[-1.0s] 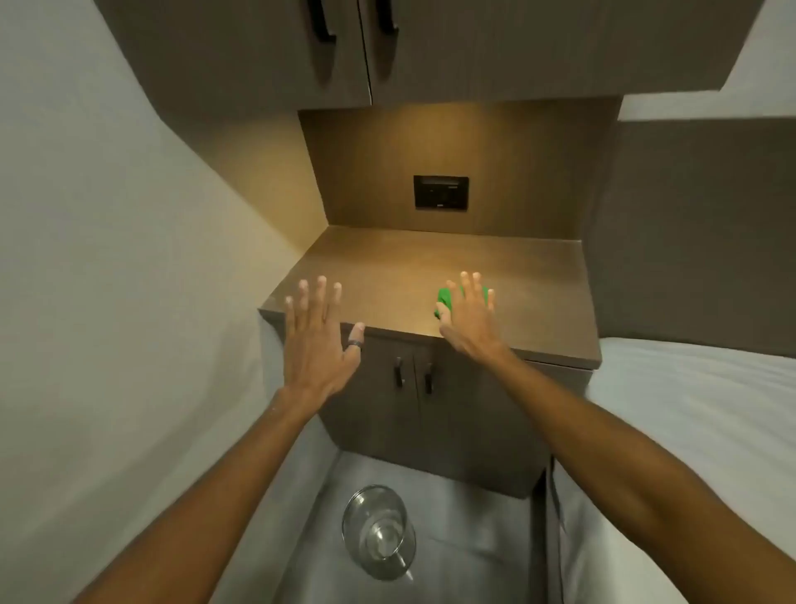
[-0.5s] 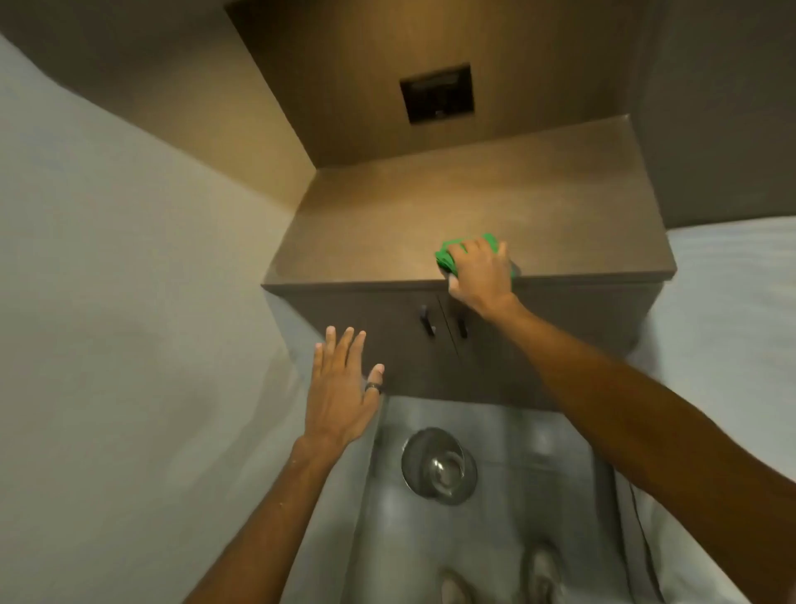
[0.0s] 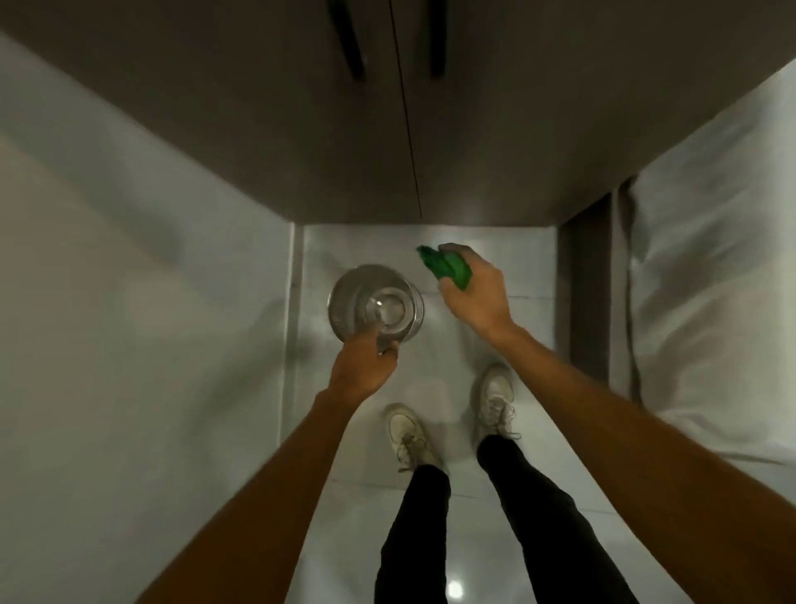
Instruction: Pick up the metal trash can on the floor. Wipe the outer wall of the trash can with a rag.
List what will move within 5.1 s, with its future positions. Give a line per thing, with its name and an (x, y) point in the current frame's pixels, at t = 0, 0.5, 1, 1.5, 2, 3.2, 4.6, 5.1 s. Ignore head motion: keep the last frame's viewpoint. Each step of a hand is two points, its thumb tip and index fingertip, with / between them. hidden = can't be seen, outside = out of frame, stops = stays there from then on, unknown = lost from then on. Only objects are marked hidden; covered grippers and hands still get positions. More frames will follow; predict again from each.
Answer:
green rag: (446, 265) (458, 327) (340, 283) (376, 284) (416, 283) (351, 307) (407, 319) (429, 329)
perforated metal trash can: (376, 306) (379, 301) (378, 292) (360, 302) (360, 307) (378, 309) (379, 332) (378, 339)
left hand: (399, 347)/(394, 327) (390, 329)/(391, 327) (359, 318)/(348, 297) (346, 343)/(341, 322) (350, 351)/(345, 331) (361, 353)/(360, 341) (356, 360)/(353, 349) (351, 367)/(350, 352)
right hand: (445, 284)/(443, 254) (455, 322)/(461, 312) (325, 300)/(330, 274) (368, 295)/(371, 279) (415, 283)/(423, 273) (349, 321)/(347, 303) (401, 324)/(408, 308) (423, 331)/(434, 318)

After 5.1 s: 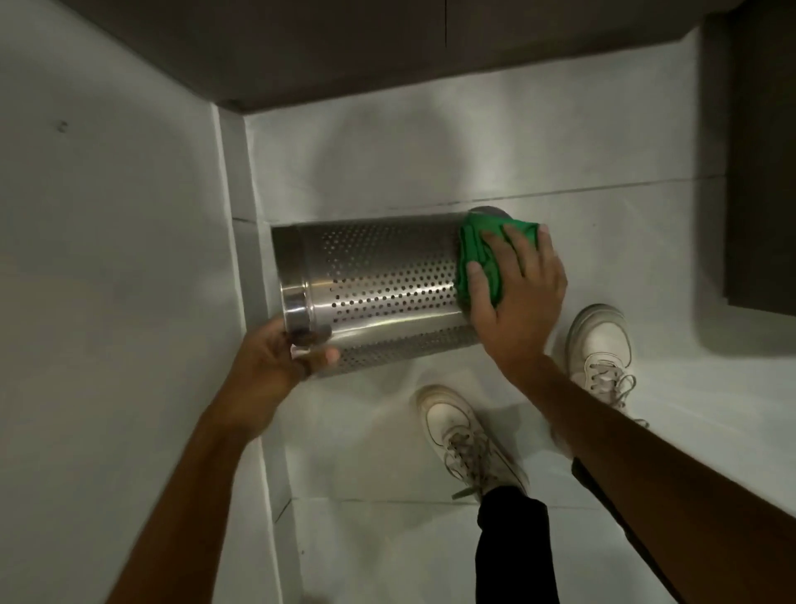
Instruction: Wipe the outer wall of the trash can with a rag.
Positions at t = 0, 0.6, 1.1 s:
green rag: (490, 255) (382, 248) (513, 288)
perforated metal trash can: (392, 289) (399, 254) (364, 196)
left hand: (342, 356)/(336, 323) (345, 296)/(362, 279) (426, 209)/(414, 199)
right hand: (484, 259)/(497, 233) (364, 281)/(365, 228) (535, 274)/(503, 276)

